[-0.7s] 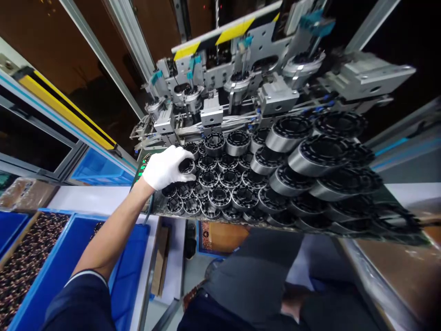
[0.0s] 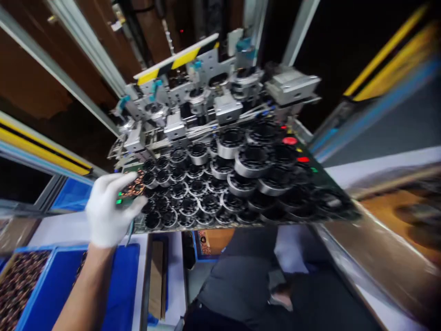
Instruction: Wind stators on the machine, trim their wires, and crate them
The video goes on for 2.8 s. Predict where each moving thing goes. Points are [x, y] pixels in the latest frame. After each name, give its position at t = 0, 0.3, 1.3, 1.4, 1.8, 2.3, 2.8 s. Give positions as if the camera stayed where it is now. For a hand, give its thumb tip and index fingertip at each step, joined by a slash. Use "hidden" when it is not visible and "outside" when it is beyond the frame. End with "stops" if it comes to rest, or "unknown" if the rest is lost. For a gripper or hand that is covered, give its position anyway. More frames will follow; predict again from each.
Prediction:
left hand: [190, 185]/[179, 165] [333, 267]/[337, 243] outside outside outside outside outside

